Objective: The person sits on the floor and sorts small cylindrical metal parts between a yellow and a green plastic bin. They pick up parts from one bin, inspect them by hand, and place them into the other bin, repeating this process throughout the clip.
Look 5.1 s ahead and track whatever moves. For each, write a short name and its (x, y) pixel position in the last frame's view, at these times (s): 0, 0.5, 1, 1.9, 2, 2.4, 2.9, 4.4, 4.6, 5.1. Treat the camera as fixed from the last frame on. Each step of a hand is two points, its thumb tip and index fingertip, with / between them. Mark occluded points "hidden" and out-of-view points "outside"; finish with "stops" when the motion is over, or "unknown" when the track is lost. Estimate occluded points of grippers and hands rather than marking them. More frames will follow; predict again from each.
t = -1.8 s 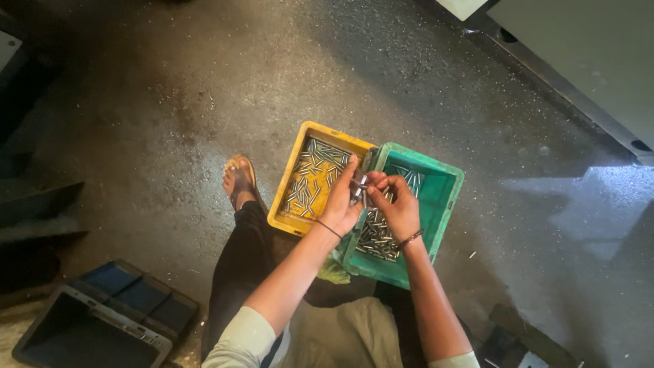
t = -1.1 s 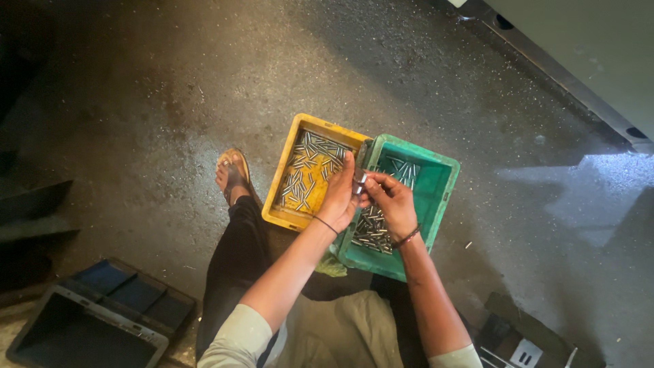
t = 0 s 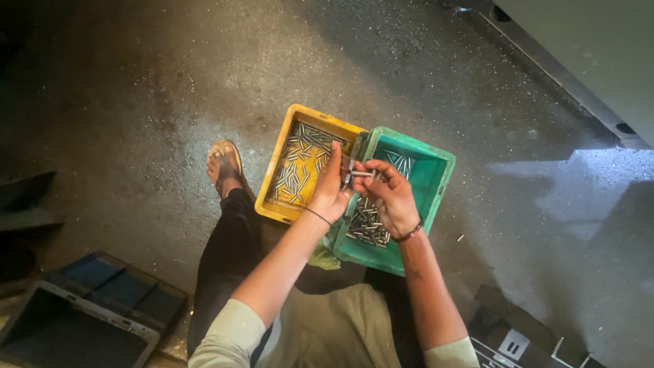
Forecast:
handful of cylindrical metal pins: (364, 175) (361, 181) (366, 176) (363, 187) (361, 188) (363, 190) (369, 193) (370, 197) stops
left hand: (333, 146)/(352, 163) (332, 144)/(356, 165) (337, 144)/(358, 164) (333, 144)/(361, 164) (332, 146)/(360, 165) (332, 145)/(359, 165) (343, 148)/(365, 167) (343, 148)/(370, 169) (344, 151)/(366, 168) (337, 144)/(364, 160)
right hand: (371, 181)/(370, 166) (354, 186)/(352, 178) (367, 179)/(365, 169) (354, 187)/(361, 175) (351, 192)/(355, 175) (359, 187)/(364, 180) (370, 179)/(363, 174) (367, 177)/(359, 170) (368, 175)/(359, 170) (381, 172)/(368, 180)

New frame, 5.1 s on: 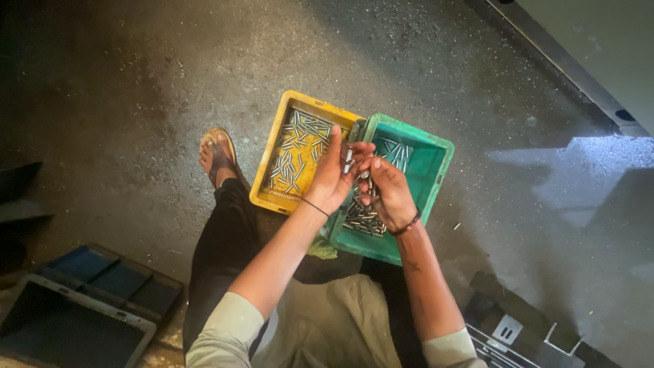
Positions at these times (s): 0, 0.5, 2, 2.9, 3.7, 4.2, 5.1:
left hand: (332, 130)/(360, 147) (335, 130)/(369, 145) (329, 128)/(358, 145) (336, 132)/(360, 152) (344, 133)/(372, 142) (346, 135)/(377, 148) (338, 135)/(356, 154)
right hand: (377, 160)/(364, 168) (377, 157)/(363, 164) (372, 165)/(359, 169) (357, 170)/(353, 164) (364, 162)/(356, 165) (361, 169)/(356, 165) (355, 167)/(351, 158)

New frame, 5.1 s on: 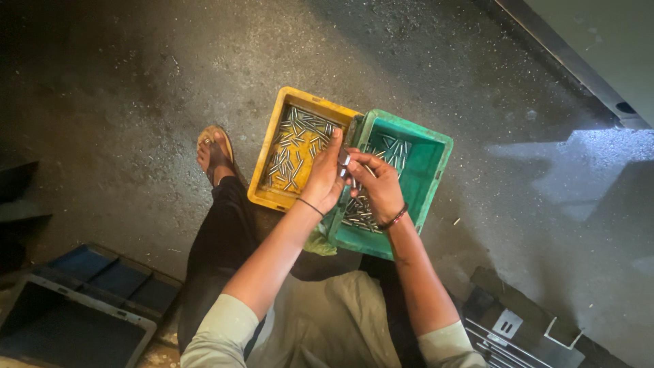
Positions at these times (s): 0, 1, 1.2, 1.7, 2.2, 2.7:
flat metal snap gauge: (344, 163) (338, 158) (340, 157) (330, 150) (329, 131) (335, 111)
left hand: (333, 134)/(352, 152) (324, 128)/(358, 143) (327, 128)/(359, 146) (318, 125)/(344, 140) (310, 125)/(328, 127) (329, 121)/(340, 117)
right hand: (352, 165)/(347, 157) (356, 164)/(352, 158) (353, 166)/(350, 155) (355, 165)/(349, 157) (393, 147)/(392, 135) (359, 168)/(369, 146)

